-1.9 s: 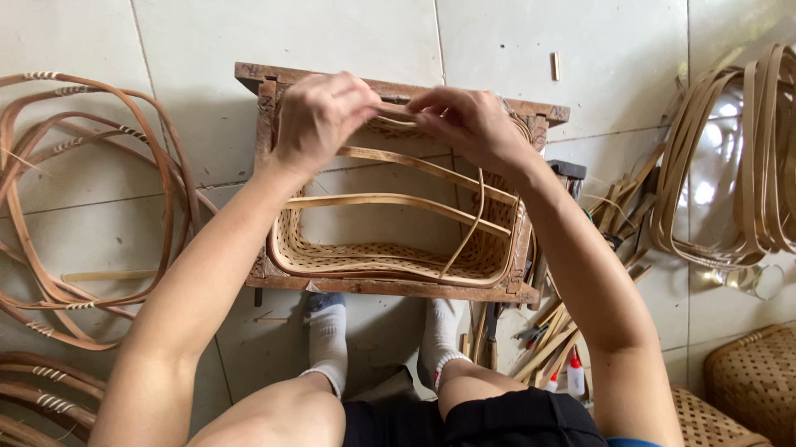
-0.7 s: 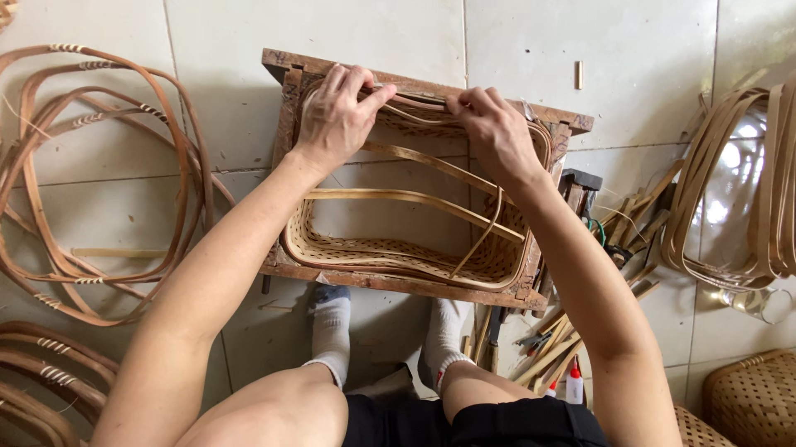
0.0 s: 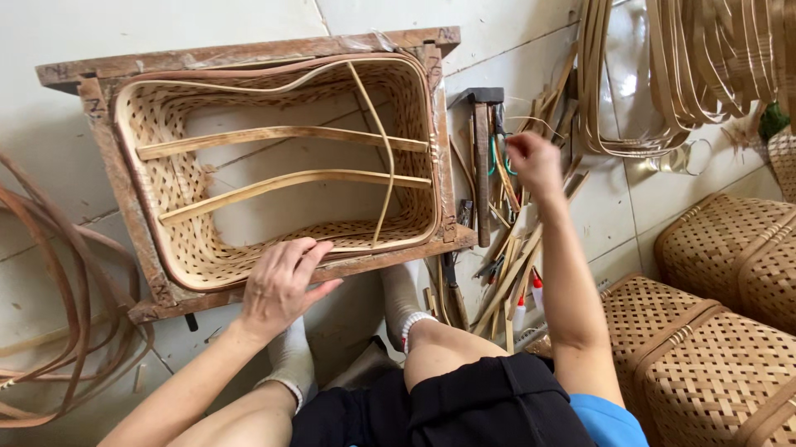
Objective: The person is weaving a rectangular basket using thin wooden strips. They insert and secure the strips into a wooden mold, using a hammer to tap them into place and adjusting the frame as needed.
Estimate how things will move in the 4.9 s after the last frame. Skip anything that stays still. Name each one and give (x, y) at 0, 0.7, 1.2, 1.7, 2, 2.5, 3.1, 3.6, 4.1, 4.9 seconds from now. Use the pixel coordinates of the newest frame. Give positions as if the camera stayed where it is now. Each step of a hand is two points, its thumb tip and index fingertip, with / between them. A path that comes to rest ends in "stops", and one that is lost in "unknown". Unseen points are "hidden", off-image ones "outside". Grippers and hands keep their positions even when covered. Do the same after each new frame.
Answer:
pale curved bamboo strip: (389, 154) (389, 154) (389, 154) (389, 154) (389, 154) (389, 154) (389, 154) (389, 154) (389, 154) (400, 204)
darker flat bamboo strip: hidden hidden (513, 152) (409, 145) (367, 152) (374, 154) (368, 153) (366, 148) (365, 144) (421, 177)
left hand: (336, 284)/(323, 244) (346, 277)/(327, 243) (344, 275)/(324, 239) (338, 276)/(326, 249) (342, 276)/(327, 248) (305, 98)/(294, 69) (293, 65)/(296, 57) (296, 58)/(296, 56) (298, 57)/(298, 53) (309, 59)/(322, 57)
right hand: (506, 140)/(506, 133) (469, 150)/(480, 137) (504, 102)/(501, 104) (411, 74)/(395, 67) (355, 69)/(348, 77) (350, 83)/(349, 83) (340, 85)/(345, 87) (331, 83)/(334, 92) (338, 72)/(334, 71) (407, 65)/(411, 80)

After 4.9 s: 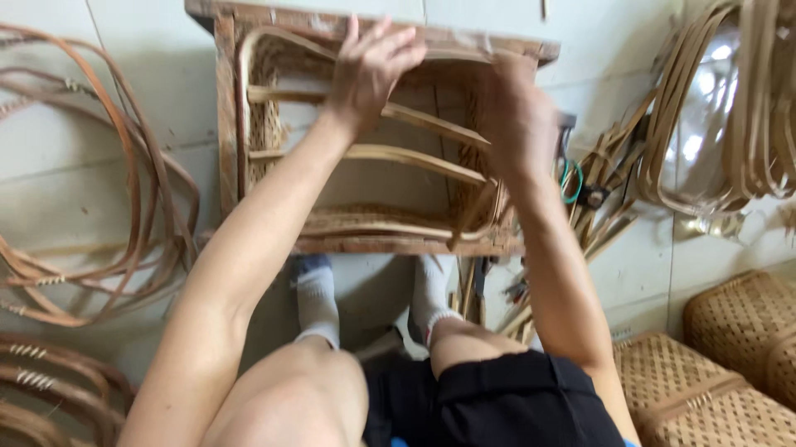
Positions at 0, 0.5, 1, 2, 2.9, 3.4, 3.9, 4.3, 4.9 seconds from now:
pale curved bamboo strip: (491, 192) (532, 247) (531, 230) stops
darker flat bamboo strip: (488, 180) (537, 241) hidden hidden hidden hidden hidden hidden hidden
left hand: (408, 48)/(420, 49) (408, 73)/(405, 80) (409, 67)/(408, 71) (349, 34)/(351, 35) (356, 6)/(349, 3) (356, 1)/(343, 17) (355, 14)/(353, 19) (356, 9)/(354, 18) (370, 37)/(367, 33)
right hand: (505, 72)/(502, 86) (531, 208)/(540, 211) (516, 100)/(525, 63) (508, 84)/(481, 42) (508, 90)/(479, 44) (508, 89)/(481, 43) (423, 66)/(413, 37) (415, 76)/(412, 51) (426, 66)/(409, 45)

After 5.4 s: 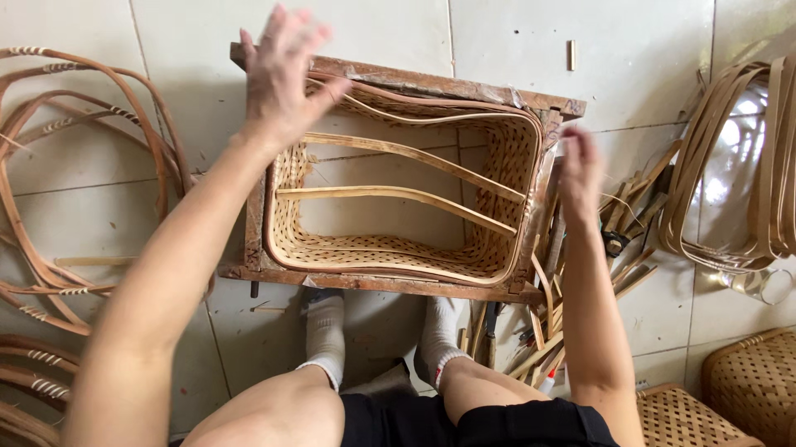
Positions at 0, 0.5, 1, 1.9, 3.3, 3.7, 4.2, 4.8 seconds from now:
wooden mold with woven basket: (400, 178) (400, 178) (400, 178) (400, 178) (399, 180) (398, 200) (395, 212) (395, 169)
left hand: (350, 77)/(333, 37) (419, 183)/(405, 143) (409, 174)/(401, 113) (408, 142)/(393, 153) (245, 85)/(250, 90) (245, 115)/(261, 109) (240, 200)/(239, 185) (215, 180)/(210, 162)
right hand: (564, 139)/(566, 125) (537, 143)/(544, 132) (601, 116)/(598, 111) (454, 119)/(449, 100) (540, 164)/(532, 167) (566, 176)/(540, 184) (535, 239)/(547, 213) (579, 212)/(591, 186)

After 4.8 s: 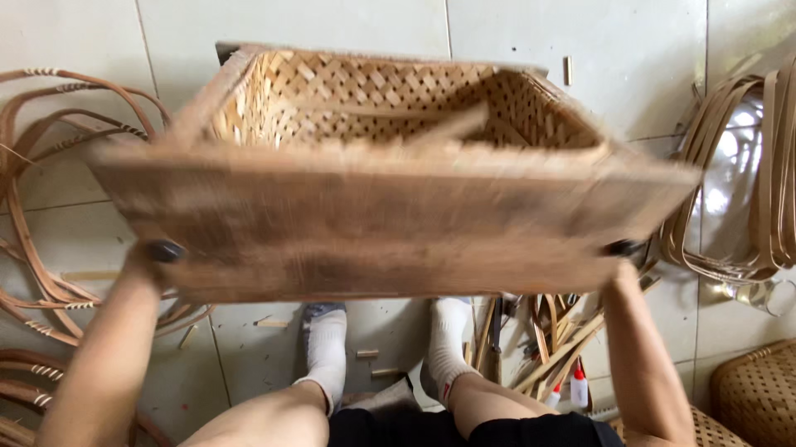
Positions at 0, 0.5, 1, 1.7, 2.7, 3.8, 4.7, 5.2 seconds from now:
wooden mold with woven basket: (392, 174) (384, 149) (379, 148) (388, 160) (397, 194) (407, 220) (415, 222) (390, 218)
left hand: (213, 188)/(208, 171) (221, 186)/(211, 162) (189, 183)/(181, 160) (208, 146)/(207, 133) (170, 153)/(191, 157) (444, 111)/(424, 133) (450, 111)/(417, 130) (376, 39)/(373, 60)
right hand: (580, 214)/(591, 188) (538, 224)/(549, 193) (554, 206)/(570, 177) (562, 183)/(574, 147) (576, 140)/(564, 136) (583, 196)/(565, 189) (593, 182)/(569, 174) (593, 182)/(567, 175)

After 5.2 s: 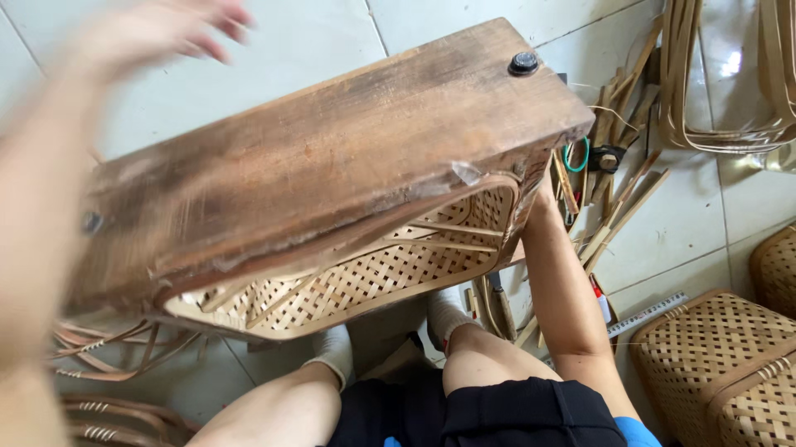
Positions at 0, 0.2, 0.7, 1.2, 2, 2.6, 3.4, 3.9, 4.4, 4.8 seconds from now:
wooden mold with woven basket: (336, 192) (337, 183) (337, 170) (338, 166) (311, 162) (321, 154) (291, 163) stops
left hand: (232, 2)/(250, 27) (78, 30)/(105, 33) (88, 65)/(152, 84) (197, 212)/(206, 179) (143, 191)/(137, 183) (177, 201)/(171, 184) (321, 268)/(315, 254) (317, 263)/(313, 248) (321, 263)/(317, 251) (325, 268)/(320, 254)
right hand: (541, 98)/(513, 98) (540, 81)/(512, 82) (500, 64)/(487, 70) (474, 137)/(470, 109) (509, 126)/(503, 92) (491, 149)/(497, 129) (360, 262)/(355, 245) stops

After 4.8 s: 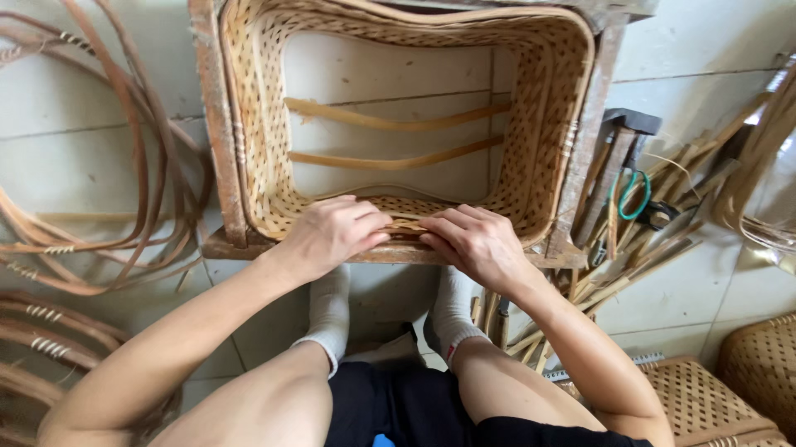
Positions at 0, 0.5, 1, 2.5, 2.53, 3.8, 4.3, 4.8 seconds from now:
left hand: (382, 240)/(380, 224) (384, 243)/(394, 218) (369, 228)/(383, 206) (216, 120)/(223, 87) (219, 119)/(224, 88) (194, 120)/(192, 107) (210, 140)/(207, 146) (204, 140)/(212, 140)
right hand: (423, 238)/(425, 224) (428, 239)/(423, 215) (414, 239)/(404, 217) (560, 118)/(553, 114) (560, 118)/(554, 114) (570, 163)/(571, 149) (564, 160)/(561, 147) (498, 65)/(515, 5)

